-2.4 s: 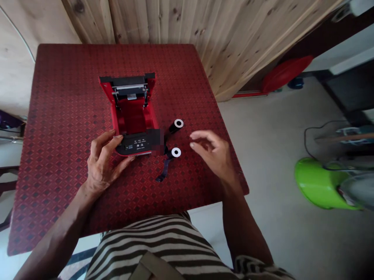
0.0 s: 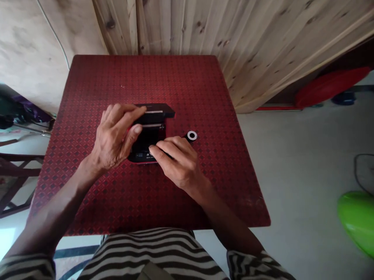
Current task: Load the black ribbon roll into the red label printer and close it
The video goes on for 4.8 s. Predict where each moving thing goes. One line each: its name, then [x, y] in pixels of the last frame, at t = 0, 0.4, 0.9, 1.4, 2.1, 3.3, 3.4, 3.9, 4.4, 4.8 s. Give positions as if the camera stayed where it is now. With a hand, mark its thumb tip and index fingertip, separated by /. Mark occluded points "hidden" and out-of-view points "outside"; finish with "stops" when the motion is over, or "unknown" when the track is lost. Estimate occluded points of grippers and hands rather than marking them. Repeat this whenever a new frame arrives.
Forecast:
black ribbon roll with white core: [150, 137] hidden hidden hidden hidden [144, 130] [144, 128] [144, 128] [182, 176] [171, 180]
left hand: [141, 129]/[145, 109] [151, 173]/[150, 136] [149, 168]/[142, 139] [137, 164]/[131, 147] [136, 164]/[131, 148] [140, 164]/[134, 144] stops
right hand: [157, 151]/[148, 153] [156, 152]/[147, 153] [166, 153]/[165, 137] [168, 158]/[175, 136] [168, 159]/[177, 135] [149, 126]/[141, 124] [149, 127]/[141, 124] [146, 127]/[139, 127] [184, 182]/[179, 169] [174, 186]/[169, 175]

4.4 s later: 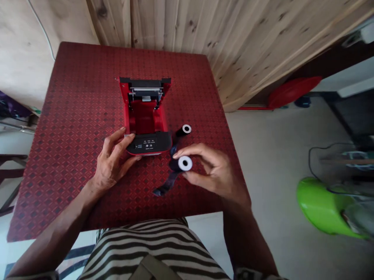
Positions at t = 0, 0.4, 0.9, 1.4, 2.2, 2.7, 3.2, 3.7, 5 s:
black ribbon roll with white core: [182, 164] [169, 171] stops
black ribbon roll with white core: [184, 131] [184, 131] [185, 130] [170, 128] [144, 125] stops
left hand: [139, 156]/[134, 135] [139, 156]/[134, 135] [139, 155]/[134, 135] [139, 157]/[134, 135] [140, 157]/[132, 133] [125, 125]/[106, 83] [136, 138]/[142, 115] [149, 164]/[145, 126] [136, 156]/[131, 137]
right hand: [183, 170]/[179, 158] [171, 177]/[167, 166] [185, 137]/[184, 120] unknown

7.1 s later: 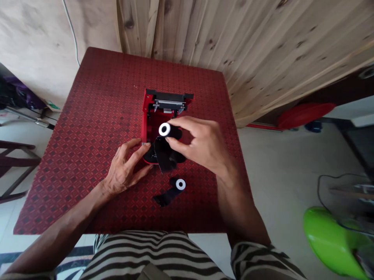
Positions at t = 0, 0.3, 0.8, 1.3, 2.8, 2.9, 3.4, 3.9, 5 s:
red and black label printer: [165, 128] [164, 130] [164, 131] [164, 131] [164, 128] [164, 128] [165, 129] [167, 134] [165, 137]
black ribbon roll with white core: [179, 184] [179, 184] [179, 184] [178, 183] [160, 138] stops
black ribbon roll with white core: [169, 131] [218, 144] [199, 154] [203, 153] stops
left hand: [148, 164]/[149, 144] [149, 164]/[150, 143] [150, 164]/[149, 142] [150, 164]/[147, 142] [151, 165]/[150, 142] [151, 165]/[150, 142] [155, 115]/[148, 71] [156, 150]/[164, 133] [149, 164]/[149, 148]
right hand: [170, 136]/[166, 127] [210, 149]/[214, 139] [198, 163]/[204, 150] [177, 186]/[174, 177] [162, 148]/[159, 149] [162, 154]/[159, 147] [171, 147]/[164, 145] [169, 151]/[160, 148] [186, 155]/[186, 139]

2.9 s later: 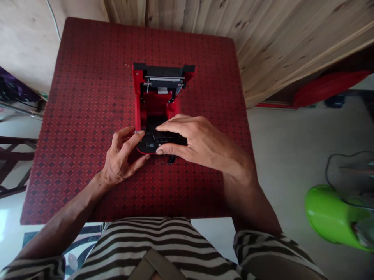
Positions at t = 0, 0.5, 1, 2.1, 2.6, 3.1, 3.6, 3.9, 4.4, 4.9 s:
red and black label printer: [160, 114] [160, 114] [161, 120] [160, 124] [162, 123] [163, 122] [161, 116] stops
black ribbon roll with white core: [156, 125] [157, 122] [157, 122] [157, 122] [157, 122] [157, 122] [157, 122] [157, 122] [155, 120] [173, 117]
left hand: [148, 155]/[143, 131] [144, 97]/[128, 34] [149, 139]/[158, 119] [146, 154]/[142, 138] [146, 154]/[142, 137] [146, 154]/[145, 137] [147, 156]/[141, 137] [148, 155]/[143, 137] stops
right hand: [158, 143]/[154, 135] [167, 134]/[159, 132] [166, 140]/[155, 137] [185, 143]/[185, 124] [182, 148]/[192, 124] [181, 149]/[194, 124] [194, 140]/[200, 119] [165, 117]/[157, 118] [159, 118]/[153, 118] [179, 126]/[173, 117]

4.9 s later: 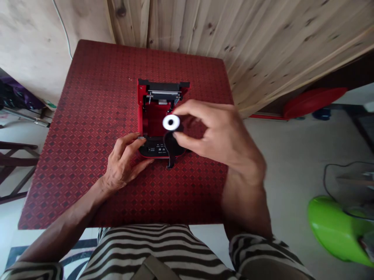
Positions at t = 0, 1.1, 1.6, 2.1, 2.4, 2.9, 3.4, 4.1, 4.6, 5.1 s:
red and black label printer: [161, 121] [156, 125] [158, 125] [157, 125] [158, 125] [158, 124] [160, 124] [160, 129] stops
black ribbon roll with white core: [172, 124] [184, 182] stops
black ribbon roll with white core: hidden [195, 146] [226, 154] [152, 128] [152, 129] [155, 134] [159, 131] stops
left hand: [151, 159]/[147, 139] [156, 159]/[152, 138] [156, 165]/[152, 135] [153, 163]/[148, 139] [156, 162]/[151, 137] [158, 164]/[152, 136] unknown
right hand: [178, 132]/[172, 124] [195, 152]/[201, 137] [207, 159]/[201, 138] [160, 127]/[152, 128] [158, 125]/[152, 127] [163, 138]/[147, 133] [169, 144]/[160, 151] [168, 151]/[156, 153] [167, 156]/[158, 154] [191, 137]/[185, 140]

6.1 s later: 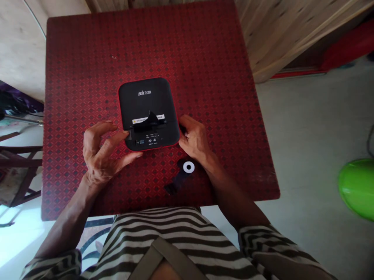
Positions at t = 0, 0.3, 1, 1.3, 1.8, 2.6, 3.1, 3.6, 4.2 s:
red and black label printer: [149, 114] [147, 111] [145, 109] [143, 107] [144, 108] [146, 104] [145, 108] [140, 109] [141, 108]
black ribbon roll with white core: [187, 166] [187, 166] [187, 166] [187, 166] [187, 166] [187, 166] [193, 143] [144, 114] [140, 118]
black ribbon roll with white core: [146, 118] [146, 118] [143, 116] [145, 114] [189, 92] [192, 108] [192, 108] [192, 108] hidden
left hand: [139, 153]/[128, 134] [141, 152]/[130, 133] [142, 153]/[130, 127] stops
right hand: [174, 126]/[176, 133] [174, 125]/[173, 132] [143, 106]/[140, 111] [146, 111]/[141, 112] [181, 107]/[179, 90] [202, 152]/[198, 139] [189, 157]/[176, 143] [152, 109]/[141, 111] [142, 125]/[141, 126]

